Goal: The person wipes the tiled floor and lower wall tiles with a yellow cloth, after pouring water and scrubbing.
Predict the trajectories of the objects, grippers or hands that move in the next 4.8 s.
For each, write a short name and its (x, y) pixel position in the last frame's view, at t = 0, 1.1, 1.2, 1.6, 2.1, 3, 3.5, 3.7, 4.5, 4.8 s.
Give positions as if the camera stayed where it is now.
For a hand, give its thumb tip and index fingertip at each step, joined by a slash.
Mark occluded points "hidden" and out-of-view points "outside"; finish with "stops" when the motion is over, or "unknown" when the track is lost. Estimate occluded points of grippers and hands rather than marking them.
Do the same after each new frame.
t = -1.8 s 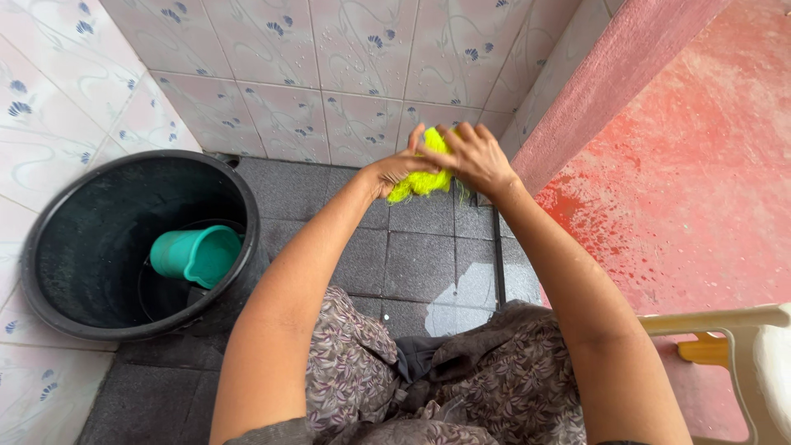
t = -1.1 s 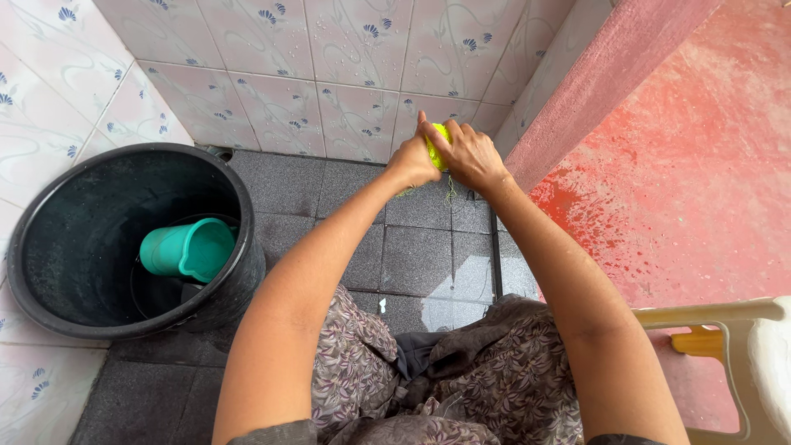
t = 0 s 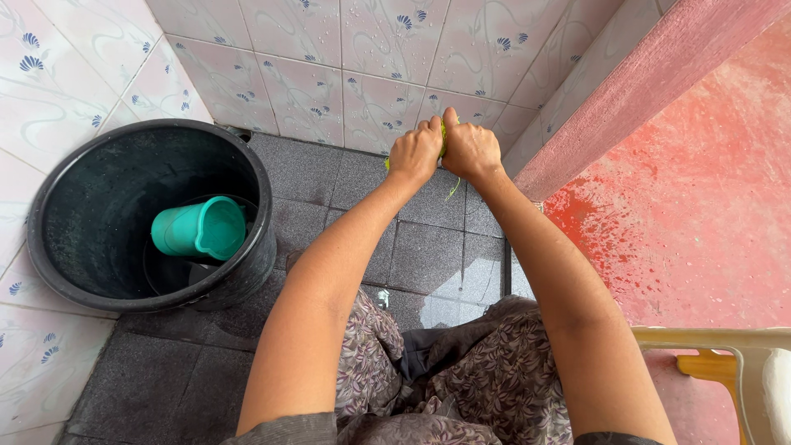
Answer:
yellow cloth: (442, 140) (424, 104) (426, 99) (429, 104) (457, 154) (458, 167) (441, 159) (439, 160) (437, 155) (447, 111)
left hand: (426, 144)/(430, 131) (437, 122)/(424, 110) (442, 116)/(429, 106) (445, 122)/(414, 91) (461, 182)/(475, 149) (451, 163)/(448, 152) (428, 151)/(428, 146) (425, 151)/(425, 148) (420, 147)/(423, 142) (433, 138)/(438, 102)
right hand: (452, 153)/(453, 124) (467, 111)/(464, 114) (467, 121)/(463, 119) (445, 173)/(448, 139) (452, 186)/(429, 131) (470, 157)/(472, 147) (449, 162)/(449, 146) (445, 163)/(445, 148) (442, 159)/(443, 143) (450, 133)/(470, 103)

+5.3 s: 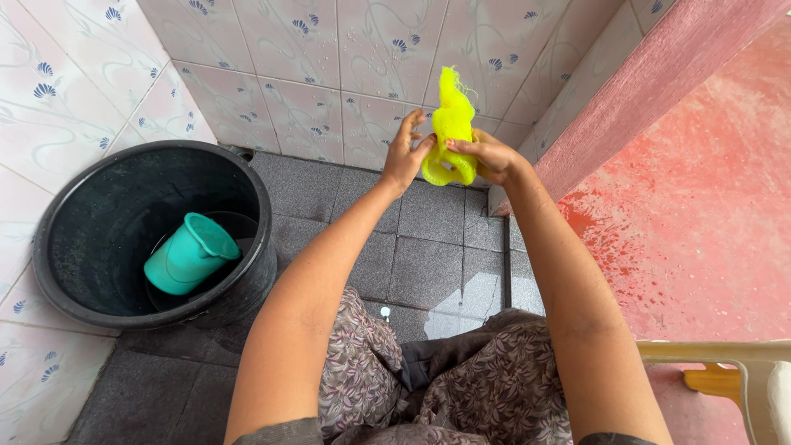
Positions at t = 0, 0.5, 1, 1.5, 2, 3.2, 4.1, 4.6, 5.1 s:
yellow cloth: (451, 133) (428, 130) (437, 128) (456, 132) (444, 149) (445, 152) (492, 162) (534, 181) (500, 196)
left hand: (434, 139)/(421, 113) (429, 136)/(411, 121) (400, 128)/(387, 109) (417, 148)/(424, 141) (441, 160)/(424, 101) (432, 139)/(423, 124) (444, 189)/(436, 162) (408, 218)/(411, 205) (230, 297)/(218, 255)
right hand: (450, 143)/(441, 136) (458, 130)/(456, 124) (497, 115)/(493, 117) (491, 116)/(504, 106) (459, 138)/(448, 118) (475, 137)/(442, 125) (484, 178)/(499, 137) (536, 200)/(543, 169) (505, 214)/(510, 177)

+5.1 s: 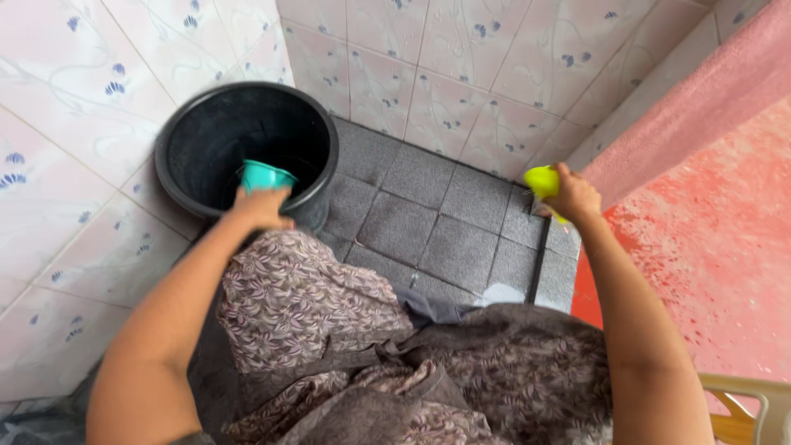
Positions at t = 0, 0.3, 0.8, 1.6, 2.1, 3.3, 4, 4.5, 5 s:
yellow cloth: (544, 184) (502, 120) outside outside outside (616, 77) outside outside hidden
left hand: (291, 221)/(289, 186) (271, 253)/(270, 241) (258, 270)/(260, 256) (372, 168)/(373, 153) (369, 183)/(372, 170) outside outside outside outside
right hand: (545, 201)/(557, 167) (503, 145)/(512, 110) (529, 23)/(526, 22) (578, 19)/(575, 2) outside (594, 65)/(630, 76) outside outside outside

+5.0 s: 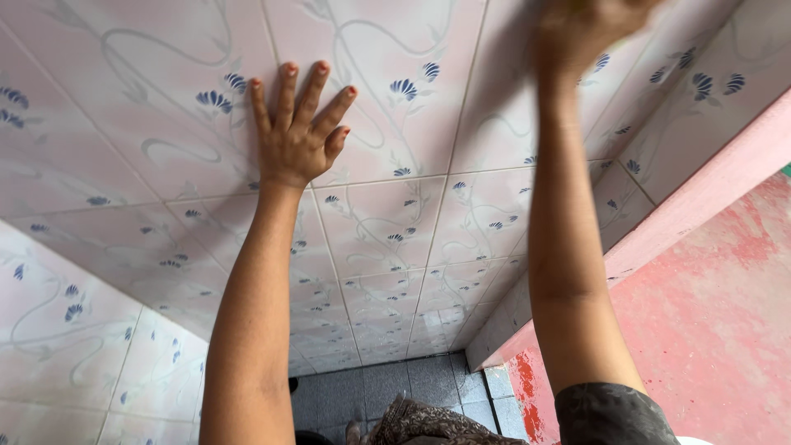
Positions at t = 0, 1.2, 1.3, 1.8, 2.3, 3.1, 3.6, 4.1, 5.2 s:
yellow cloth: hidden (649, 171) (626, 200) (518, 114) (629, 113) (536, 65) (673, 70) (422, 200) (421, 150)
left hand: (349, 126)/(354, 86) (333, 119)/(347, 85) (332, 119)/(346, 87) (333, 127)/(342, 89) (323, 124)/(340, 88) (326, 127)/(336, 88) (319, 125)/(331, 91) (323, 128)/(329, 90) (316, 128)/(328, 94)
right hand: outside (608, 180)/(624, 151) (594, 215)/(597, 188) (490, 135)/(511, 113) (598, 122)/(638, 108) (509, 95)/(553, 76) (657, 5)/outside (423, 216)/(422, 200) (408, 177)/(398, 156)

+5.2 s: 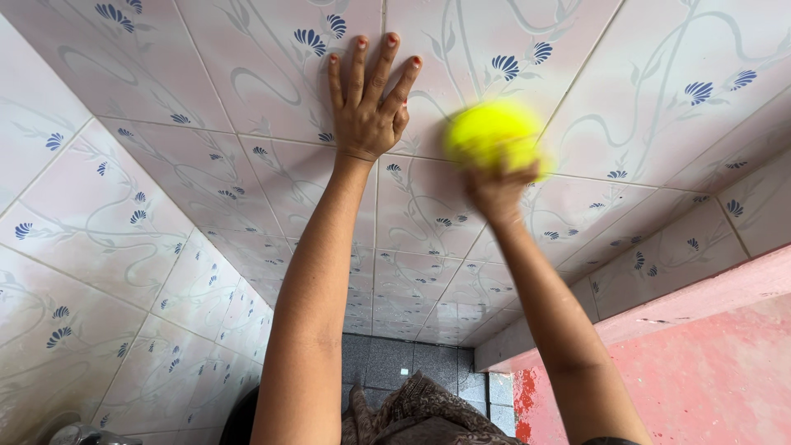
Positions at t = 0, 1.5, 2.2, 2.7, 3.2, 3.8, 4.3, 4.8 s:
yellow cloth: (494, 138) hidden (415, 30) (434, 54) (555, 83) (458, 152) (541, 191) (634, 239)
left hand: (397, 93)/(419, 58) (345, 80)/(311, 53) (348, 87)/(318, 48) (349, 126)/(348, 92) (351, 125)/(349, 92) (348, 127)/(345, 93) stops

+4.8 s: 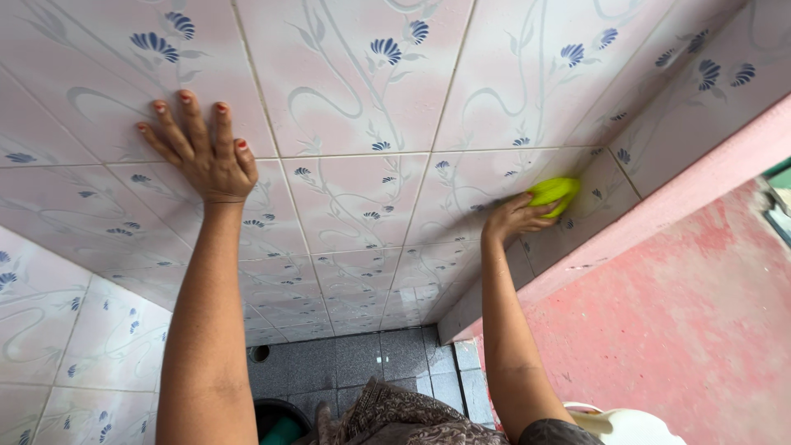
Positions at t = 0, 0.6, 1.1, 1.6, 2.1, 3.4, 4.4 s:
yellow cloth: (551, 197) (658, 72) (526, 185) (437, 174) (397, 186) (523, 187) (247, 27)
right hand: (527, 190)/(559, 194) (611, 96)/(661, 83) (496, 188)/(526, 191) (424, 194)/(430, 180) (375, 203)/(395, 194) (491, 192)/(523, 191) (195, 76)/outside

